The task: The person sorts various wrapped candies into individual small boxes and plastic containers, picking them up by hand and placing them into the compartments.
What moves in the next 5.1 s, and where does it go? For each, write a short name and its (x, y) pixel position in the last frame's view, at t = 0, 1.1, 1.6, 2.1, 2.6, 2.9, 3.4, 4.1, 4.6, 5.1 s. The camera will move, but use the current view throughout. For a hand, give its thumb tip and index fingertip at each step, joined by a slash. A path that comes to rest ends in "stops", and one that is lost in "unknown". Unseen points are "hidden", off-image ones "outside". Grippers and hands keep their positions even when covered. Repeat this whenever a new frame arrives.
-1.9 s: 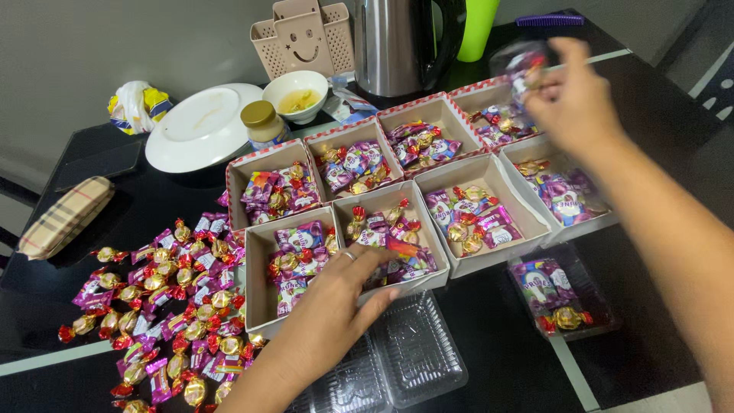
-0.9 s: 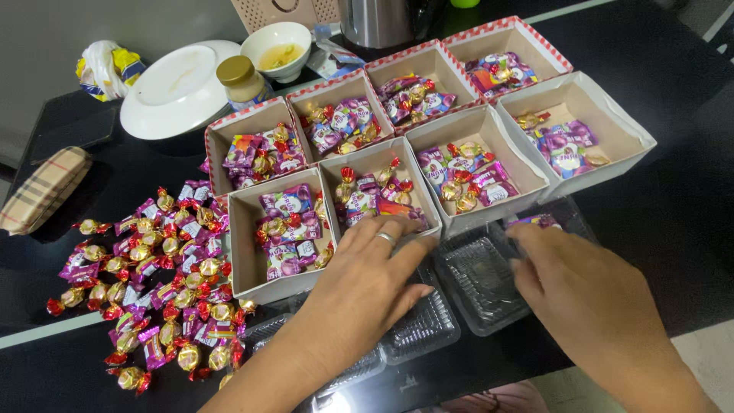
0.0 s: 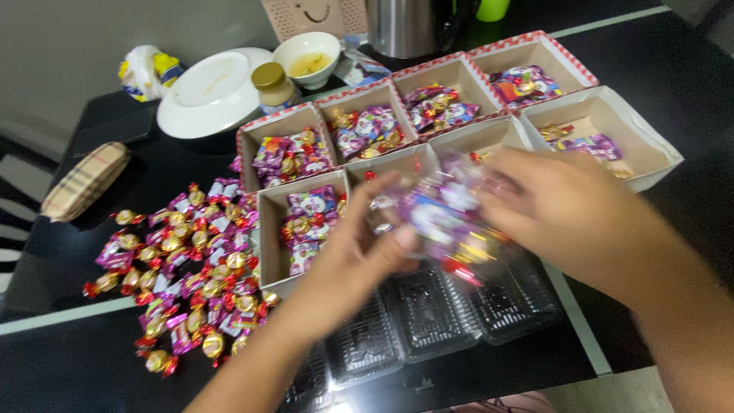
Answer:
clear plastic tray: (445, 218) (395, 211) (586, 263) (574, 267) (577, 278) hidden hidden hidden hidden hidden
bunch of purple and gold candies: (450, 220) (380, 222) hidden hidden hidden hidden hidden hidden hidden hidden
left hand: (412, 240)/(399, 183) (386, 258)/(364, 165) (504, 354)/(506, 308) (511, 336)/(510, 327) (267, 278)/(240, 249) (231, 264)/(202, 240) (190, 278)/(168, 261) (199, 282)/(190, 273) (223, 279)/(210, 269) (206, 275)/(194, 262)
right hand: (487, 200)/(496, 184) (438, 184)/(415, 148) (572, 234)/(583, 214) (574, 233)/(587, 214) (524, 209)/(521, 160) (441, 262)/(415, 195) (474, 253)/(456, 184) (461, 321)/(403, 259) (446, 328)/(396, 275) (442, 328)/(391, 275)

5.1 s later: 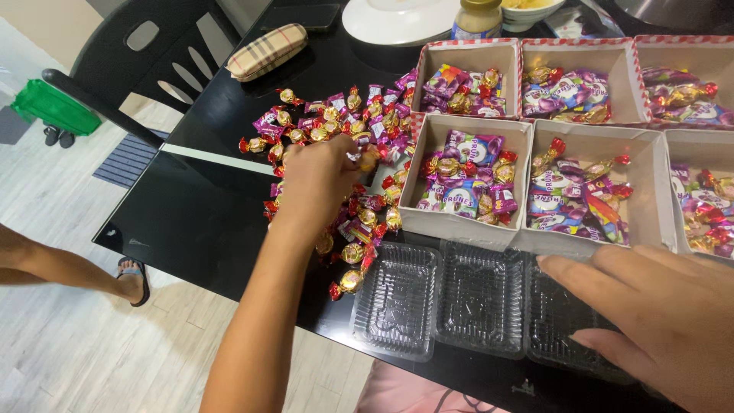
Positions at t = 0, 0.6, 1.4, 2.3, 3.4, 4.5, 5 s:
gold candy with red ends: (366, 161) (405, 269) (416, 251) stops
gold candy with red ends: hidden hidden hidden (406, 225) (513, 296) stops
gold candy with red ends: (351, 281) (351, 281) (351, 281) (352, 274) (584, 278) hidden hidden
left hand: (359, 173)/(355, 156) (389, 267)/(396, 250) (343, 275)/(336, 264) (344, 290)/(333, 279) (383, 162)/(377, 140) (334, 184)/(325, 179) (329, 165)/(316, 159)
right hand: (587, 343)/(547, 260) (597, 346)/(561, 252) (541, 326)/(506, 258) (424, 244)/(403, 213) (598, 291)/(603, 254) (370, 208)/(369, 196) (372, 221)/(364, 207)

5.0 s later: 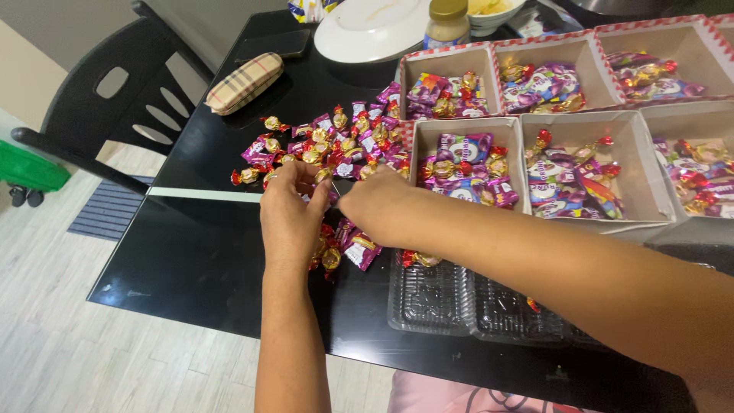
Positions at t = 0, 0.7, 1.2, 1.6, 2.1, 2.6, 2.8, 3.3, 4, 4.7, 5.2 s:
gold candy with red ends: hidden (686, 256) (683, 275) stops
gold candy with red ends: hidden (445, 173) outside outside hidden hidden hidden hidden hidden hidden hidden
purple wrapped candy: hidden hidden (364, 232) (364, 232) (364, 232) (364, 232) (364, 232) (364, 232) (391, 228) (448, 255) (486, 273)
purple wrapped candy: hidden hidden hidden hidden hidden hidden hidden hidden hidden (556, 266) (618, 312)
left hand: (329, 183)/(316, 178) (443, 181)/(435, 168) outside (508, 136)/(504, 112) (311, 158)/(305, 155) (332, 198)/(318, 188) (335, 202)/(325, 192) (343, 206)/(334, 192) (339, 212)/(336, 204) (614, 241)/(598, 243) (336, 123)/(326, 115)
right hand: (377, 231)/(366, 219) (699, 272)/(680, 226) outside outside (428, 186)/(418, 172) (362, 208)/(356, 204) (387, 236)/(375, 218) (381, 217)/(371, 204) (415, 238)/(399, 221) (614, 250)/(609, 181) (534, 222)/(518, 171)

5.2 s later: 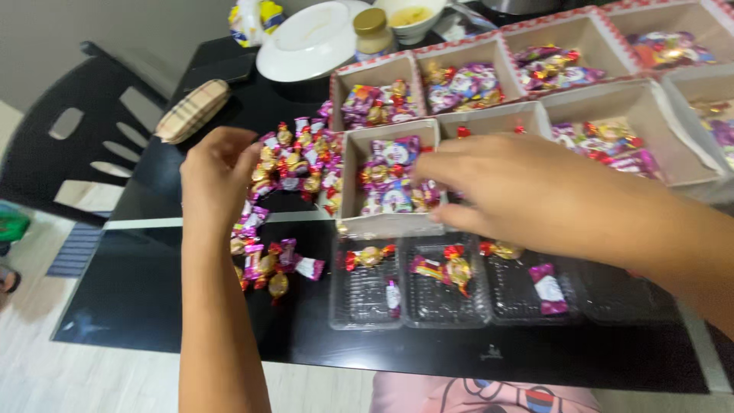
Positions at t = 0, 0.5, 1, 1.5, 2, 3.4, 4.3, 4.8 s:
purple wrapped candy: hidden hidden hidden (263, 196) (378, 149) hidden hidden hidden
left hand: (263, 149)/(255, 142) (265, 189)/(255, 169) (264, 205)/(254, 187) (270, 204)/(264, 191) (369, 169)/(363, 148) (251, 179)/(242, 172) (253, 186)/(246, 184) (258, 182)/(255, 180)
right hand: (431, 217)/(416, 172) (301, 178)/(283, 166) (292, 209)/(286, 194) (361, 163)/(360, 152) (619, 260)/(614, 220) (286, 168)/(275, 165) (290, 198)/(269, 173) (295, 213)/(292, 199)

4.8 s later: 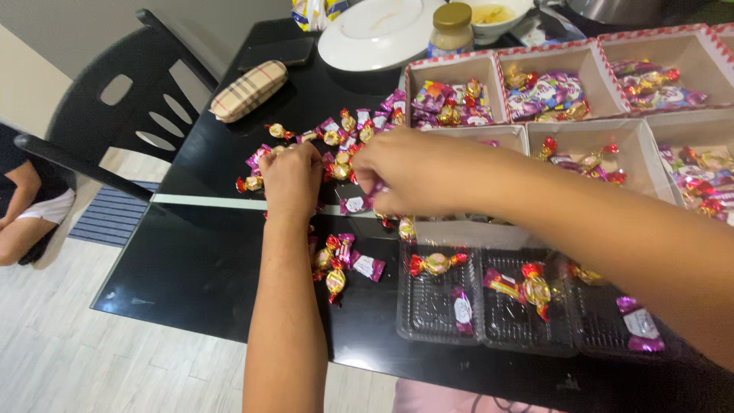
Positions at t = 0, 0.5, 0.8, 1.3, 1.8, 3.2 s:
purple wrapped candy: (376, 193) (474, 205) (511, 207) (440, 302) stops
purple wrapped candy: hidden (314, 151) (327, 135) (415, 190) (529, 270) hidden
left hand: (320, 165)/(317, 162) (316, 160)/(313, 152) (328, 149)/(321, 138) (427, 197)/(420, 171) (480, 225)/(486, 186) (349, 284)/(328, 268)
right hand: (381, 204)/(379, 188) (462, 226)/(455, 204) (492, 220)/(483, 196) (467, 256)/(459, 228) (575, 223)/(573, 189) (371, 268)/(357, 250)

